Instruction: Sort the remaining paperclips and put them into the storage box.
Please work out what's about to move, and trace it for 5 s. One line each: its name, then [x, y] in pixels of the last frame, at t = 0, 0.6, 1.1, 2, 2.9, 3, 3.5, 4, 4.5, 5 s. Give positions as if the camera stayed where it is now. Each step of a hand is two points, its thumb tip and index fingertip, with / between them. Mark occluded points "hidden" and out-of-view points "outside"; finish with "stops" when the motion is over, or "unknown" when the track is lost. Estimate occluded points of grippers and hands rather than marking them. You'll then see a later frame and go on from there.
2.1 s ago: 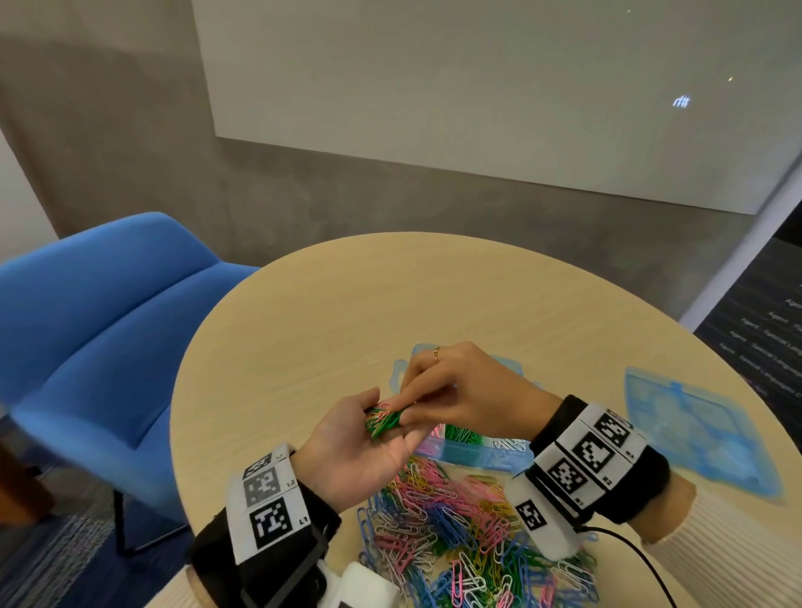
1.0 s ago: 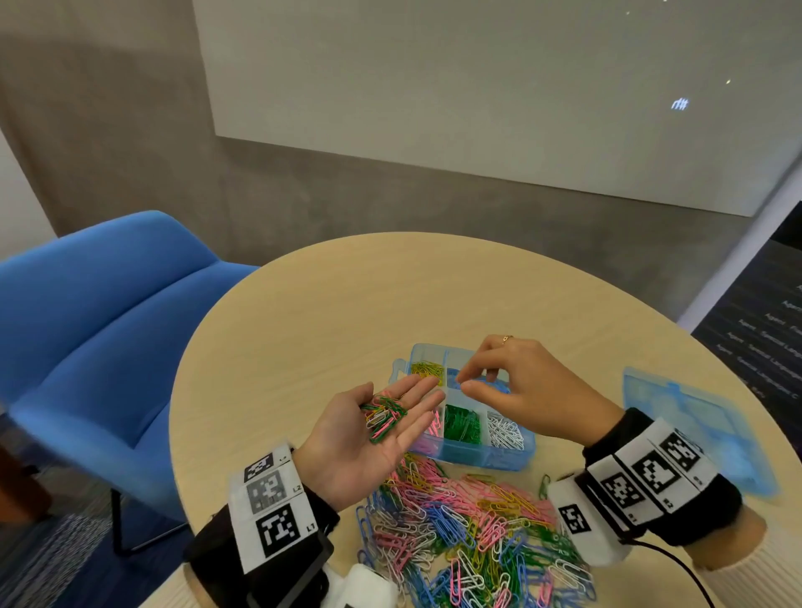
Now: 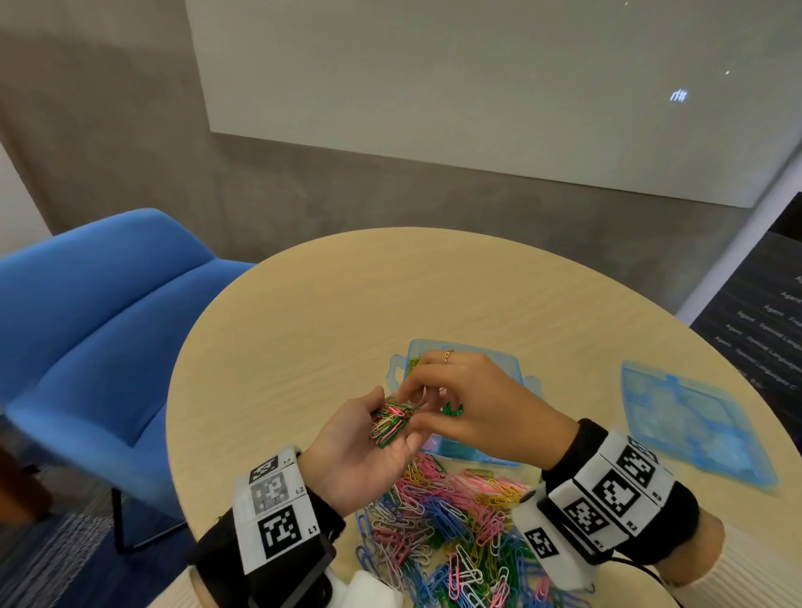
handful of mixed-colour paperclips: [391, 422] [394, 418] [383, 419] [405, 431] [399, 420] [404, 420] [405, 429] [401, 424] [374, 407] [390, 414]
left hand: [385, 385]/[430, 396] [389, 383]/[435, 382] [379, 389]/[427, 386] [403, 392]/[452, 398] [395, 392]/[444, 396] [400, 392]/[448, 399] [413, 391]/[459, 405] [395, 391]/[443, 397] [367, 377]/[414, 375] [388, 377]/[432, 391]
right hand: [406, 417]/[401, 405] [419, 414]/[429, 413] [469, 360]/[478, 374] [423, 395]/[427, 398] [465, 377]/[463, 381] [453, 381]/[449, 377] [420, 412]/[417, 412] [440, 386]/[426, 381] [425, 369]/[421, 369] [420, 388]/[411, 391]

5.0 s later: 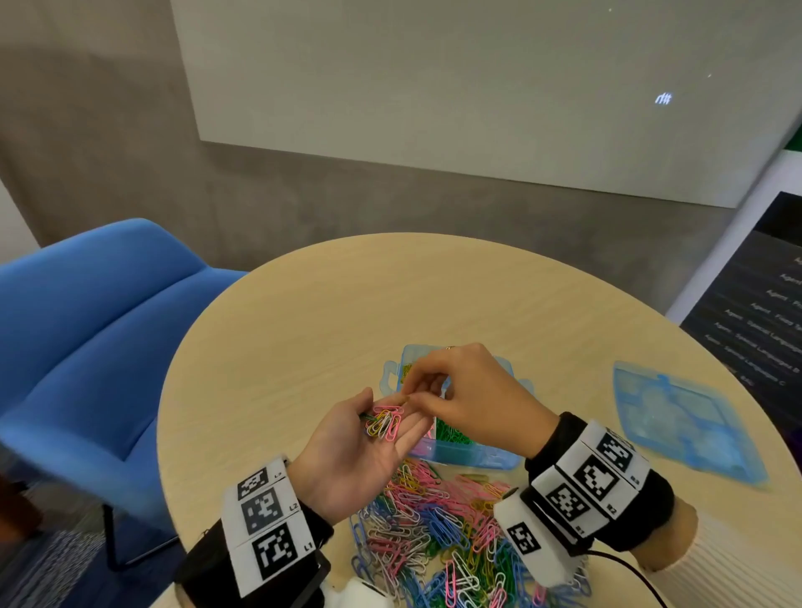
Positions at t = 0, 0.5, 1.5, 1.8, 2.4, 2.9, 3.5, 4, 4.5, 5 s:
handful of mixed-colour paperclips: [383, 421] [386, 419] [383, 429] [383, 427] [372, 424] [356, 417] [373, 421] [402, 428] [410, 438] [435, 417]
left hand: [381, 384]/[425, 397] [381, 382]/[427, 391] [382, 394]/[418, 406] [380, 392]/[419, 404] [366, 390]/[416, 395] [342, 387]/[388, 382] [370, 386]/[415, 388] [406, 397]/[441, 407] [422, 410]/[465, 418] [457, 404]/[474, 445]
right hand: [413, 394]/[404, 397] [400, 400]/[395, 400] [398, 430]/[400, 429] [395, 434]/[396, 430] [408, 420]/[408, 421] [408, 386]/[404, 384] [388, 406]/[384, 409] [425, 416]/[416, 414] [444, 393]/[451, 409] [459, 416]/[465, 424]

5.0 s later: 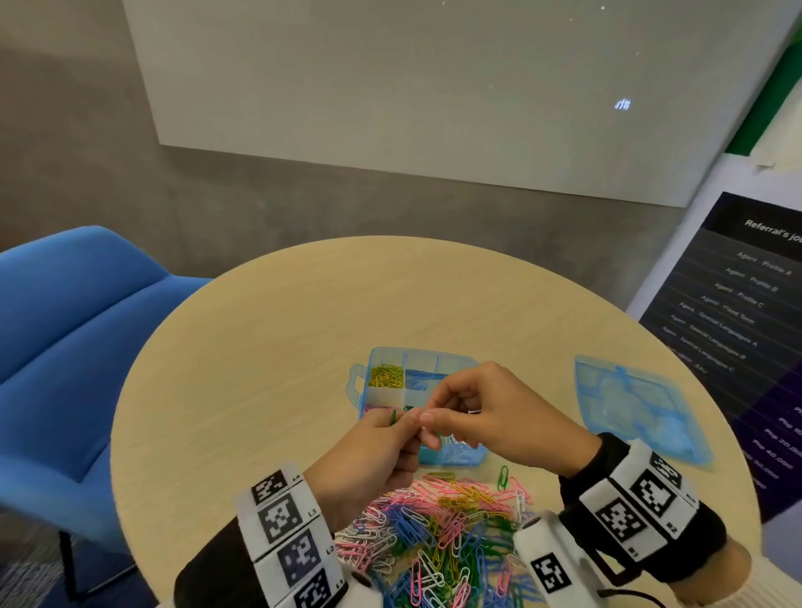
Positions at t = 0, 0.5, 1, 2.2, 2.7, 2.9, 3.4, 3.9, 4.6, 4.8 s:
handful of mixed-colour paperclips: [399, 417] [438, 413] [455, 415] [384, 378] [390, 424] [387, 433] [340, 414] [352, 424] [330, 410] [328, 409]
left hand: [420, 404]/[437, 444] [432, 391]/[440, 444] [458, 393]/[459, 428] [390, 333]/[432, 354] [379, 368]/[437, 401] [379, 375]/[428, 400] [330, 368]/[386, 384] [338, 366]/[401, 399] [317, 365]/[373, 380] [315, 368]/[367, 379]
right hand: [421, 415]/[428, 423] [469, 417]/[464, 416] [462, 403]/[461, 404] [467, 389]/[466, 397] [407, 403]/[385, 397] [393, 414]/[382, 417] [425, 370]/[426, 377] [371, 415]/[362, 416] [370, 371]/[378, 375] [361, 375]/[371, 379]

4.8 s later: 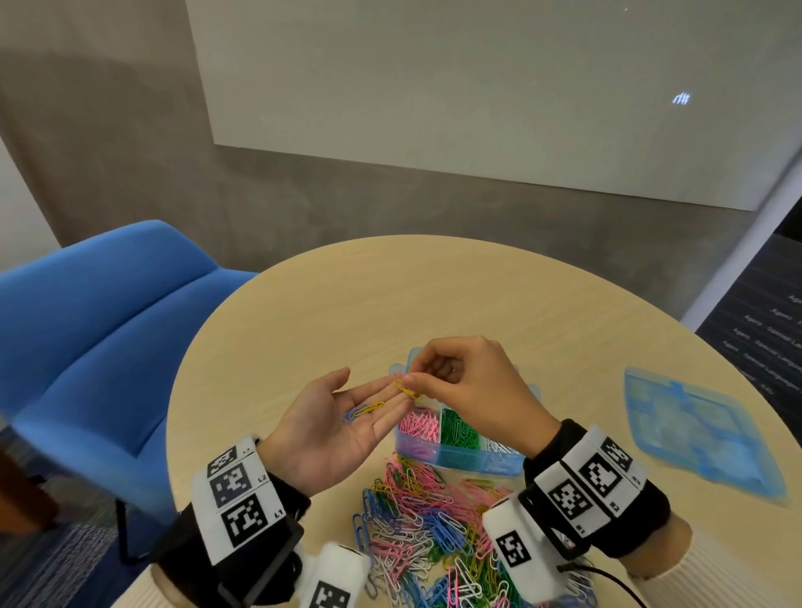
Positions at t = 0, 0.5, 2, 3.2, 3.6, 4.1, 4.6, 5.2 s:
handful of mixed-colour paperclips: [367, 407] [357, 399] [344, 401] [354, 408] hidden hidden hidden hidden
left hand: [357, 366]/[407, 380] [351, 347]/[395, 364] [339, 361]/[380, 365] [352, 358]/[375, 371] [471, 279]/[457, 304] [491, 465]/[501, 459] [527, 516]/[535, 488] [517, 501]/[524, 498]
right hand: [402, 376]/[412, 381] [389, 391]/[386, 383] [408, 379]/[410, 381] [467, 336]/[467, 344] [542, 376]/[540, 385] [591, 495]/[595, 500] [564, 433]/[584, 445] [550, 401]/[547, 407]

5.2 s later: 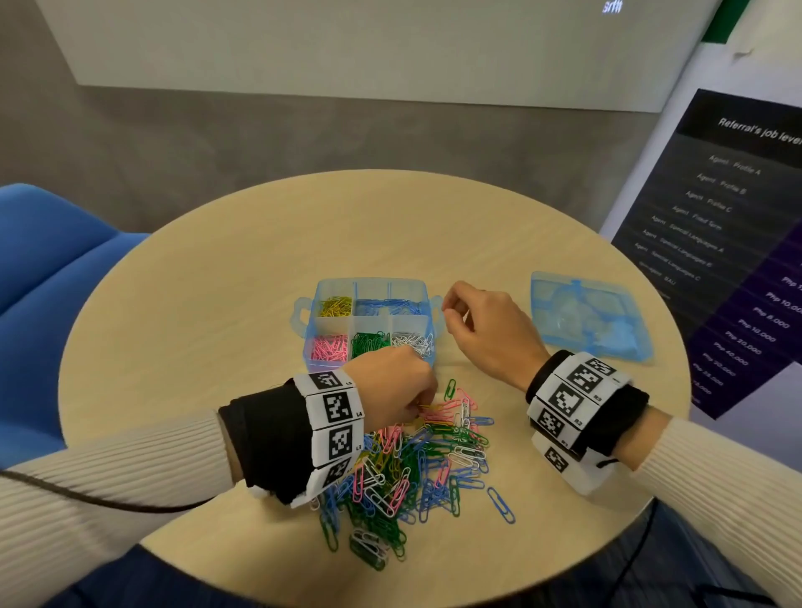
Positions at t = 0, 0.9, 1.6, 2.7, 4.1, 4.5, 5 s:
small bunch of yellow paperclips: hidden [387, 345] [402, 303] [333, 279] [326, 319] [325, 317] hidden
left hand: [422, 400]/[432, 398] [393, 341]/[393, 340] [406, 312]/[405, 310] [333, 288]/[331, 283] [332, 316]/[332, 317] [329, 309]/[328, 312] [325, 289]/[328, 286]
right hand: [448, 307]/[447, 313] [413, 326]/[423, 343] [417, 332]/[428, 355] [412, 340]/[436, 365] stops

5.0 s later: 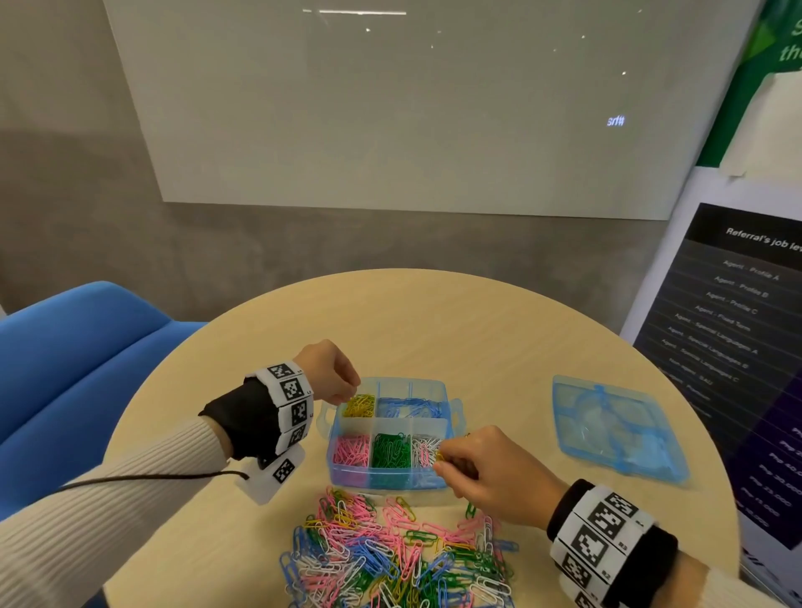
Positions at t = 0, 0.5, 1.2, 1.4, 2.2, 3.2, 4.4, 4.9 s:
pile of coloured paperclips: [399, 554] [399, 554] [399, 554] [399, 554] [399, 554] [396, 556] [439, 554] [439, 554]
small bunch of pink, white and blue paperclips: hidden hidden hidden hidden hidden hidden [429, 448] [391, 496]
left hand: [352, 390]/[354, 387] [442, 446]/[436, 443] [348, 402]/[356, 400] [326, 413]/[336, 417] [312, 518]/[331, 492] outside/[399, 593] [377, 447]/[419, 500] [405, 461]/[448, 467]
right hand: [432, 457]/[459, 480] [431, 459]/[449, 476] [430, 456]/[428, 453] [433, 453]/[433, 451] [381, 420]/[382, 408] [449, 589]/[459, 552] [414, 464]/[416, 455] [404, 505]/[394, 465]

